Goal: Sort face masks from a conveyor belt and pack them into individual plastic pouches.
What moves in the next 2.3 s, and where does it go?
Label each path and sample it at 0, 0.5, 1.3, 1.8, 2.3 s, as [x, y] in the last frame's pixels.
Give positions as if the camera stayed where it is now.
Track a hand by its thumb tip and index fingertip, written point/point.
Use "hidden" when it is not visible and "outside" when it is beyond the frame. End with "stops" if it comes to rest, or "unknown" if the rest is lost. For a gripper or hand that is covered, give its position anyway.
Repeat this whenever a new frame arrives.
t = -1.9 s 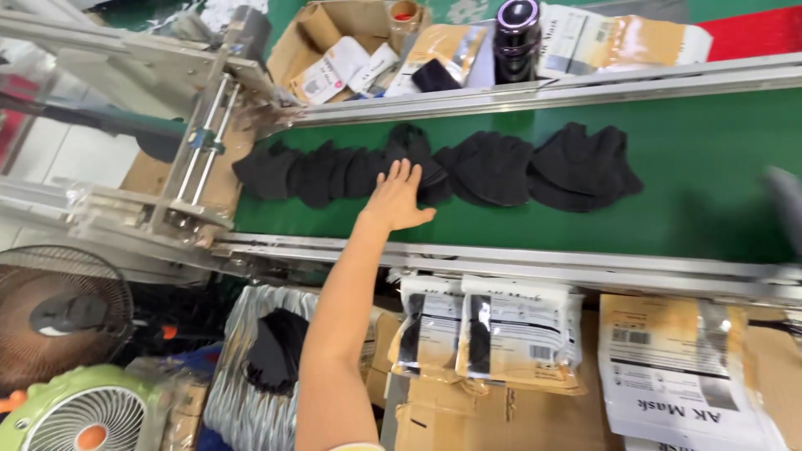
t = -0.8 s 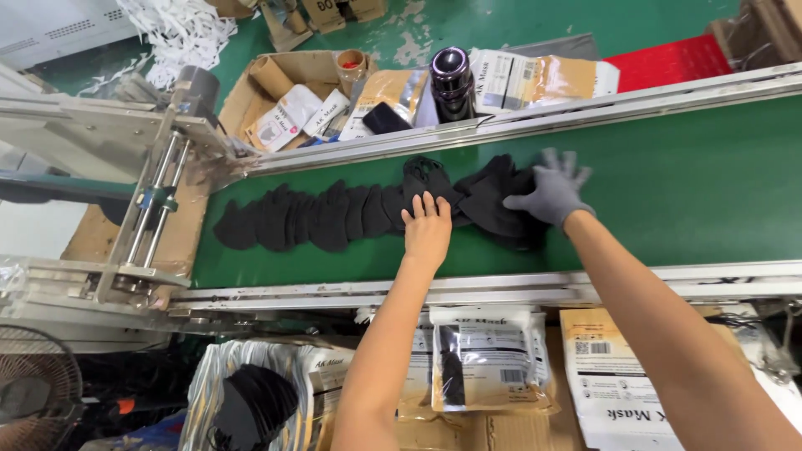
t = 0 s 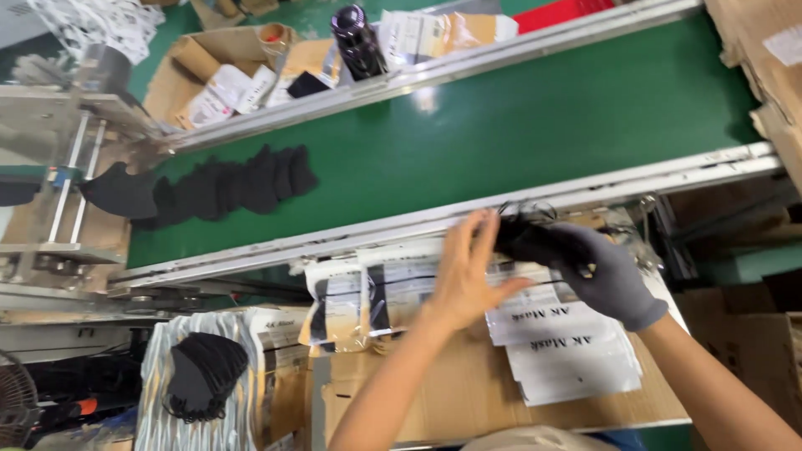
stack of black face masks: [533, 241] [536, 262] [574, 248] [601, 250] [604, 317]
AK Mask plastic pouch: [539, 298] [539, 298] [539, 298] [540, 285] [529, 265]
left hand: [529, 285]/[495, 212] [526, 304]/[521, 224] [535, 312]/[530, 265] [552, 333]/[558, 322] [568, 294]/[569, 284]
right hand: [550, 265]/[556, 217] [524, 294]/[541, 221] [571, 287]/[564, 237] [608, 284]/[594, 240] [594, 314]/[582, 303]

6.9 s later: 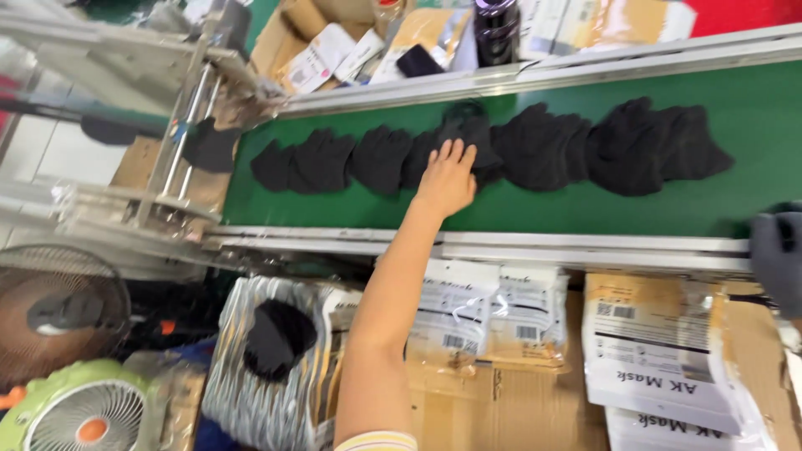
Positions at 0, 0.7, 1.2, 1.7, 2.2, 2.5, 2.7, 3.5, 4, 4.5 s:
stack of black face masks: [589, 148] [605, 155] [699, 207] [683, 346] [673, 352] [735, 340] [693, 353] [709, 432] [722, 394] hidden
AK Mask plastic pouch: [654, 351] [654, 351] [654, 351] [654, 351] [654, 351] [654, 351] [632, 336] [646, 337] [638, 370] [627, 433]
left hand: [466, 163]/[469, 128] [557, 187]/[546, 137] [600, 199]/[595, 156] [646, 364]/[649, 268] [630, 360]/[669, 284] [632, 373]/[641, 325] [618, 394]/[625, 377] [683, 376]/[687, 359] outside/[741, 398] [669, 407]/[682, 404]

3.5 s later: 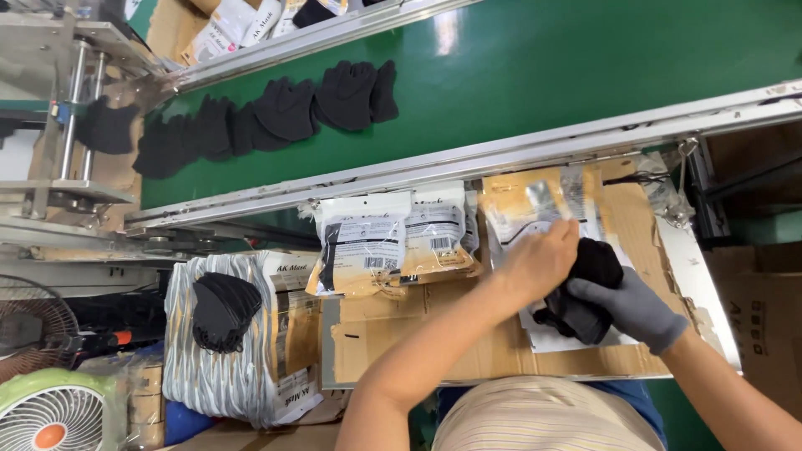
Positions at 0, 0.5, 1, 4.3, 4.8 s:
stack of black face masks: [586, 288] [598, 258] hidden hidden hidden
AK Mask plastic pouch: [533, 225] [531, 256] [516, 305] [428, 227] [428, 227]
left hand: [566, 251]/[568, 236] [605, 295]/[596, 247] [546, 273]/[556, 268] [224, 300]/[201, 297] [205, 308]/[204, 312]
right hand: [592, 265]/[588, 255] [584, 316]/[579, 286] [583, 298]/[580, 273] unknown

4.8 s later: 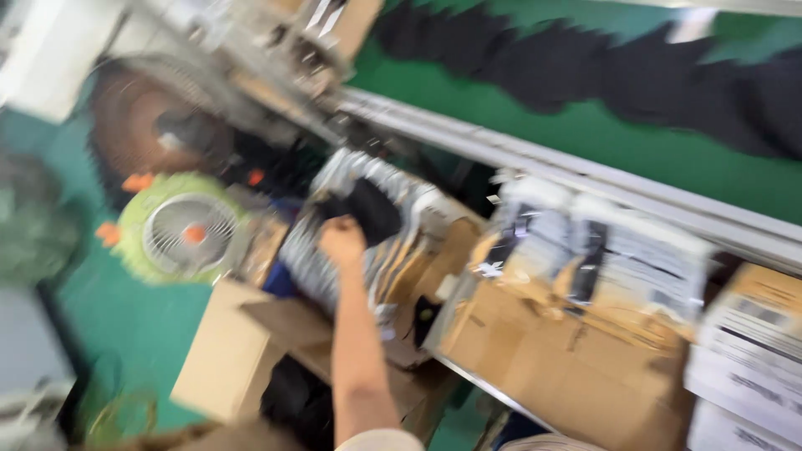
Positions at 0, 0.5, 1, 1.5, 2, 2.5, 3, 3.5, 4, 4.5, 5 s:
stack of black face masks: [702, 85] [702, 85] outside outside outside outside [768, 380] outside outside outside outside
AK Mask plastic pouch: [752, 345] [752, 345] [752, 345] [752, 345] [752, 345] [752, 345] [752, 345] [733, 363] [762, 357] [753, 387] [776, 440]
left hand: [345, 215]/[342, 217] [616, 94]/[628, 60] [632, 151]/[657, 113] [730, 176]/[759, 139] outside [782, 432]/outside [733, 382]/outside [714, 420]/[719, 410] [789, 424]/[794, 414] outside outside

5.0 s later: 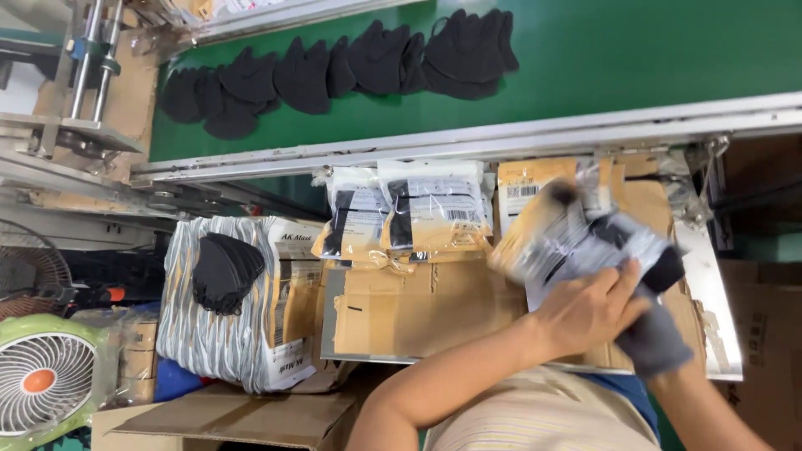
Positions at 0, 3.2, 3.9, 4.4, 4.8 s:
stack of black face masks: [426, 56] [426, 56] [586, 9] [596, 20] [568, 224]
AK Mask plastic pouch: [570, 251] [357, 214] stops
left hand: [632, 304]/[633, 259] [375, 80]/[370, 62] [553, 90]/[550, 41] [575, 133]/[546, 78] [542, 271]/[547, 167]
right hand: [608, 293]/[600, 278] [716, 122]/[718, 136] [600, 56]/[628, 27] [580, 160]/[630, 62] [562, 260]/[594, 170]

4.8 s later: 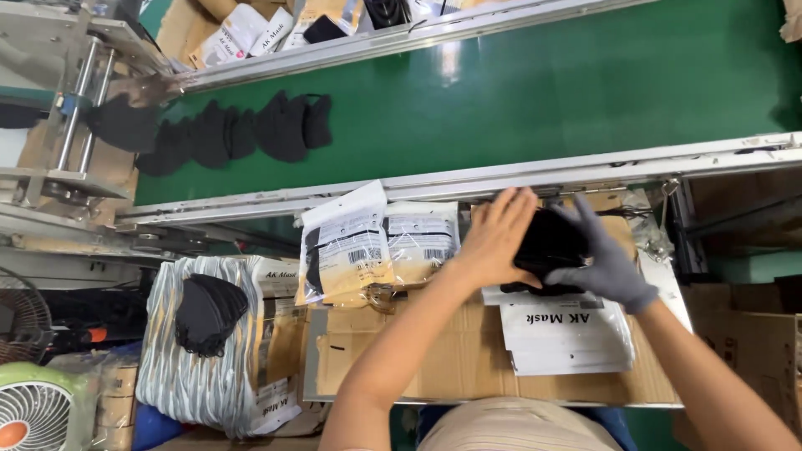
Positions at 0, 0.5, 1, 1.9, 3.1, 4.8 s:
stack of black face masks: [549, 247] [544, 259] [575, 241] [599, 310] hidden hidden
AK Mask plastic pouch: [533, 269] [533, 269] [524, 251] [535, 278] [490, 296] [451, 249]
left hand: [534, 289]/[534, 192] [527, 290]/[538, 200] [529, 287]/[532, 284] [581, 302]/[584, 272] [469, 249]/[475, 240] [289, 173]/[262, 148]
right hand: [551, 279]/[576, 195] [539, 276]/[537, 222] [568, 272]/[558, 234] [590, 300]/[578, 291] [547, 341]/[537, 334] unknown

